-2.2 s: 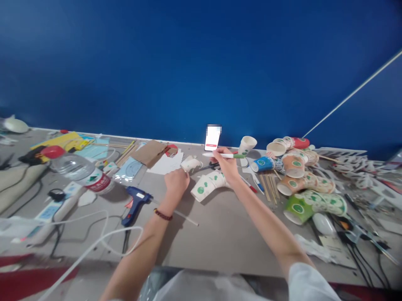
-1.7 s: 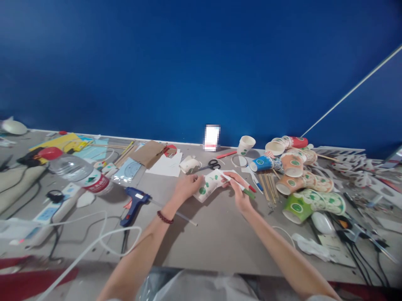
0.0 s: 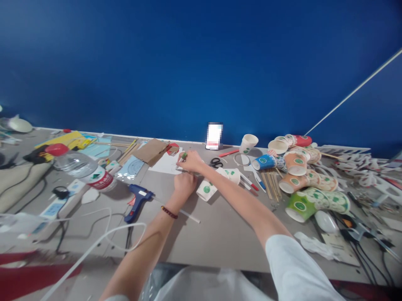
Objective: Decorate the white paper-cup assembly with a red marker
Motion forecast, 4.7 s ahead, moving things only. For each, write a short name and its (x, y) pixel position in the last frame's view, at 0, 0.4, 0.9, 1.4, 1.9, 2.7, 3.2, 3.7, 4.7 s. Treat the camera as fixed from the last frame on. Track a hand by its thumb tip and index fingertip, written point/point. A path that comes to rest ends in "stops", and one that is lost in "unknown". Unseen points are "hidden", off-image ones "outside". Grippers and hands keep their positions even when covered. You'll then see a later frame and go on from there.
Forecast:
white marker with green ends: (182, 160) (185, 156) (217, 160) (245, 198) (235, 207) (242, 189) (257, 201) (244, 211) (245, 226)
green marker cap: (185, 156) (188, 153) (233, 161) (261, 212) (251, 222) (234, 207) (221, 206) (217, 204) (220, 217)
left hand: (193, 176)/(190, 178) (193, 176)/(190, 180) (194, 176)/(190, 179) (202, 171)/(201, 180) (210, 177)/(209, 181) (236, 211)/(222, 216) (222, 209)/(221, 207) (217, 206)/(217, 205) (216, 218)/(223, 218)
right hand: (178, 163)/(179, 164) (181, 159)/(182, 160) (212, 157)/(212, 159) (233, 189)/(234, 191) (225, 197)/(220, 195) (230, 190)/(231, 187) (257, 196)/(246, 190) (244, 207)/(240, 210) (239, 217)/(223, 223)

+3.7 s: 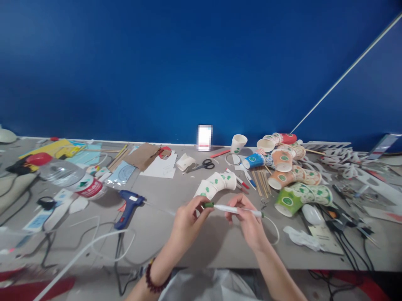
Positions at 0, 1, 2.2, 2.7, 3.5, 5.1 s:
white marker with green ends: (236, 210) (236, 225) (285, 220) stops
green marker cap: (209, 205) (210, 217) hidden hidden (280, 228) (280, 228)
white marker with red ends: (240, 181) (240, 181) (240, 181) (239, 179) (239, 214) (231, 202)
red marker cap: (246, 186) (246, 186) (246, 186) (236, 198) (217, 219) (212, 219)
left hand: (210, 206)/(210, 206) (208, 219)/(215, 218) (192, 212)/(192, 196) (195, 214)/(197, 200) (210, 228)/(211, 213) (219, 220)/(216, 223)
right hand: (235, 206)/(232, 209) (229, 216)/(215, 223) (280, 216)/(290, 218) (244, 183)/(242, 185) (226, 215)/(226, 216) (235, 206)/(225, 211)

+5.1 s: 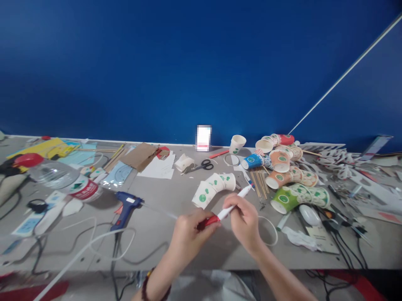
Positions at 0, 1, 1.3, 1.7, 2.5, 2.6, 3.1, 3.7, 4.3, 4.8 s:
white paper-cup assembly with green prints: (213, 185) (213, 185) (211, 185) (208, 169) (202, 163) stops
white marker with red ends: (232, 205) (226, 181) (234, 176) (231, 173) (218, 186) stops
red marker cap: (212, 221) (221, 189) (237, 182) (248, 181) (234, 194) (232, 195) stops
left hand: (219, 221)/(215, 224) (204, 176)/(206, 181) (211, 187)/(203, 176) (205, 171)/(202, 168) unknown
right hand: (234, 207)/(224, 212) (218, 178)/(225, 178) (224, 166)/(225, 172) (224, 166)/(215, 165) (208, 181)/(209, 180) (207, 182)/(208, 181) stops

